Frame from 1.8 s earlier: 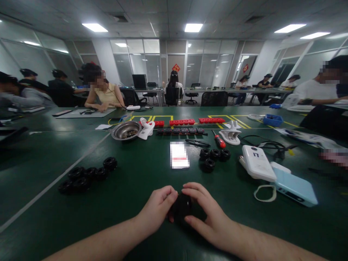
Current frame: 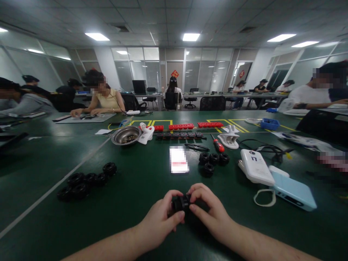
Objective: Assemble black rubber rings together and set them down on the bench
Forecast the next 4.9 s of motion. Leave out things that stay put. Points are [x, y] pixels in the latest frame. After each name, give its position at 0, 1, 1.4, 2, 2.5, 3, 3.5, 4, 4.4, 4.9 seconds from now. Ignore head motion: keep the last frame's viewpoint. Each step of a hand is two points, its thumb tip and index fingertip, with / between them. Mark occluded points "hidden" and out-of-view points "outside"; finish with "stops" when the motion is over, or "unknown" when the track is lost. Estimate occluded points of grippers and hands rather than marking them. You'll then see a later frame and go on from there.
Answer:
black rubber ring assembly: [182, 203] [184, 209] [184, 203] [183, 207] [184, 210] [185, 201] [184, 209] [185, 206] [184, 208] [184, 204]
left hand: [184, 211]/[183, 198] [179, 198]/[177, 200] [185, 209]/[183, 199] [181, 207]/[179, 201] [181, 210]/[180, 211] [182, 213]/[181, 191] [176, 197]/[176, 199] [182, 205]/[181, 210] [179, 200]/[176, 207] [179, 200]/[177, 195]
right hand: [193, 205]/[191, 203] [188, 221]/[183, 196] [190, 214]/[188, 193] [189, 219]/[185, 197] [192, 223]/[187, 202] [191, 212]/[189, 192] [190, 222]/[186, 201] [191, 218]/[189, 196] [191, 221]/[187, 199] [191, 216]/[188, 194]

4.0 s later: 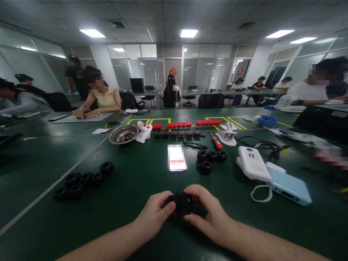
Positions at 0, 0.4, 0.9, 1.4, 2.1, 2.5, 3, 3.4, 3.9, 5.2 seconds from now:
left hand: [178, 203]/[178, 207] [175, 197]/[173, 204] [176, 197]/[175, 192] [175, 194]/[176, 194] [177, 197]/[176, 205] [175, 193]/[178, 193] [181, 206]/[183, 199] [178, 199]/[179, 191] [180, 208]/[180, 202] [182, 214]/[182, 197]

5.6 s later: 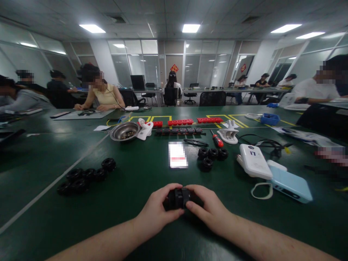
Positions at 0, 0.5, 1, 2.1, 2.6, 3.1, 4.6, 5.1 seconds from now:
right hand: [187, 203]/[183, 192] [187, 211]/[185, 185] [188, 212]/[185, 194] [189, 197]/[186, 191] [188, 205]/[186, 184] [187, 210]/[185, 189] [187, 215]/[184, 182] [186, 212]/[182, 191]

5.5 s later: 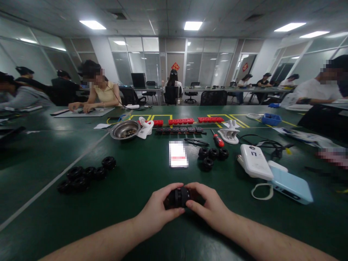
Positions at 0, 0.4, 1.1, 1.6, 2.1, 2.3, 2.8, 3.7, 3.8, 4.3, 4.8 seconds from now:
black rubber ring assembly: [179, 197] [179, 199] [179, 200] [177, 199] [179, 198] [178, 198] [179, 196] [178, 197] [178, 197] [180, 199] [183, 206]
left hand: [183, 210]/[183, 186] [183, 208]/[183, 190] [183, 209]/[183, 193] [181, 203]/[182, 191] [182, 207]/[182, 186] [181, 203]/[182, 190] [182, 206]/[182, 186] [181, 203]/[181, 189] [181, 206]/[181, 189] [182, 213]/[181, 183] [185, 222]/[183, 191]
right hand: [187, 203]/[184, 191] [186, 215]/[185, 185] [186, 215]/[184, 184] [185, 211]/[183, 191] [185, 203]/[185, 196] [185, 212]/[183, 190] [185, 205]/[184, 195] [185, 208]/[183, 192] [186, 207]/[183, 191] [187, 203]/[183, 190] [183, 217]/[175, 194]

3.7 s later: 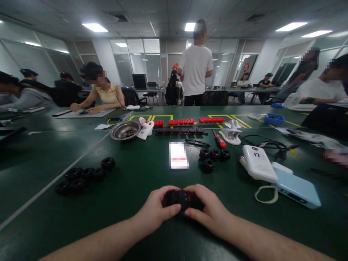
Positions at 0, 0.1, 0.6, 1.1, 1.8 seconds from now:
black rubber ring assembly: [178, 200] [178, 200] [180, 202] [184, 209] [227, 167]
left hand: [181, 207]/[182, 191] [182, 209]/[182, 192] [183, 216]/[182, 184] [185, 226]/[184, 193] [186, 234]/[183, 194]
right hand: [186, 212]/[184, 195] [187, 211]/[184, 194] [187, 206]/[183, 192] [184, 222]/[175, 197] [223, 170]/[225, 160]

